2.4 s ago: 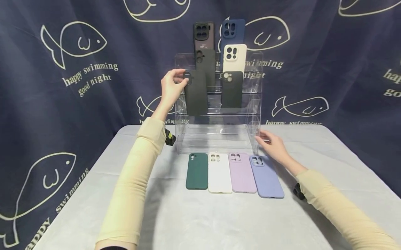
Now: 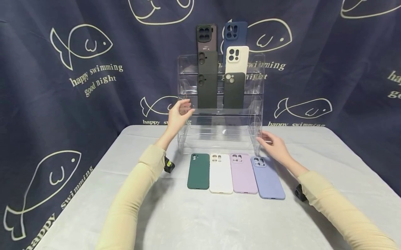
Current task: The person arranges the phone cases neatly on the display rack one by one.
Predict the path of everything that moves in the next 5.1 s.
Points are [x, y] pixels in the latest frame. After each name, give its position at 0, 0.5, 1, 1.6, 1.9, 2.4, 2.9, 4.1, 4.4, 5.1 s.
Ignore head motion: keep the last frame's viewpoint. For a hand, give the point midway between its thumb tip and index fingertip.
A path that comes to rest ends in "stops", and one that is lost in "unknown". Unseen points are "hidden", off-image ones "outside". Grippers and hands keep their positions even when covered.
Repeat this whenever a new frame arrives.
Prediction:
dark green phone case: [199, 171] [199, 171] [199, 171] [199, 171] [199, 171] [198, 174] [197, 176] [198, 180] [198, 179] [198, 170]
left hand: [194, 105] [194, 120] [196, 137] [192, 146] [195, 152] [198, 158] [197, 159] [195, 164] [195, 164] [197, 151]

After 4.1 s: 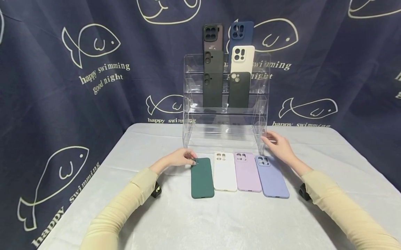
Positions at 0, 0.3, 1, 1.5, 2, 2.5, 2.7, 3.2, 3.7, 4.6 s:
dark green phone case: [202, 178] [202, 177] [202, 168] [204, 161] [209, 146] [222, 132] [225, 125] [230, 113] [235, 107] [239, 112]
left hand: [199, 162] [200, 162] [202, 150] [202, 142] [207, 127] [219, 114] [222, 107] [228, 95] [232, 92] [236, 99]

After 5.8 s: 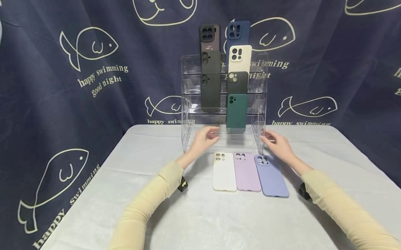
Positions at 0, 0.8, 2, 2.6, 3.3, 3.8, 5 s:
white phone case: [224, 172] [224, 172] [223, 178] [223, 179] [223, 179] [223, 174] [215, 145]
left hand: [223, 133] [221, 151] [221, 161] [221, 163] [221, 159] [223, 152] [213, 126]

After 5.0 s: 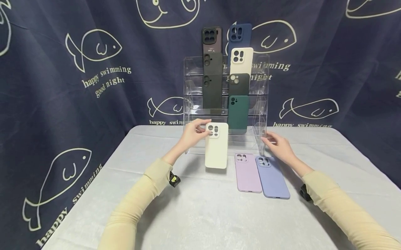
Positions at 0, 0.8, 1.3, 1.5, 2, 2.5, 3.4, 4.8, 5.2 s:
white phone case: [217, 145] [210, 115] [204, 103] [205, 105] [211, 113] stops
left hand: [214, 126] [206, 98] [202, 87] [204, 90] [209, 97] [204, 101] [190, 124] [186, 133] [188, 135]
right hand: [268, 135] [268, 135] [268, 135] [268, 135] [268, 135] [268, 135] [269, 142] [278, 165] [283, 158]

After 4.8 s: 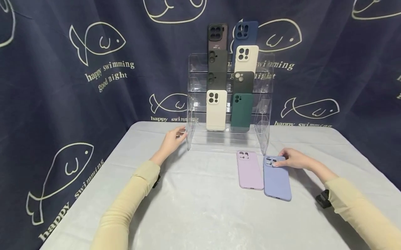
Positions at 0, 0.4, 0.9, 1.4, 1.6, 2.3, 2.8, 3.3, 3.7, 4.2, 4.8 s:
periwinkle blue phone case: [277, 178] [278, 176] [279, 163] [266, 144] [257, 138] [230, 124] [220, 125] [215, 131] stops
right hand: [281, 163] [286, 156] [291, 141] [281, 123] [272, 118] [245, 106] [233, 108] [227, 113] [234, 116] [242, 130] [245, 148]

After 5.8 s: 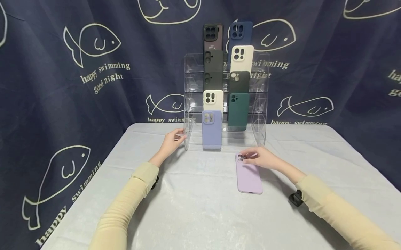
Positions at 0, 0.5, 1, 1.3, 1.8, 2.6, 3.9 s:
lilac pink phone case: [249, 174] [248, 174] [248, 176] [248, 174] [250, 152] [244, 128] [239, 130]
right hand: [247, 158] [256, 161] [257, 164] [258, 153] [263, 134] [260, 112] [256, 116]

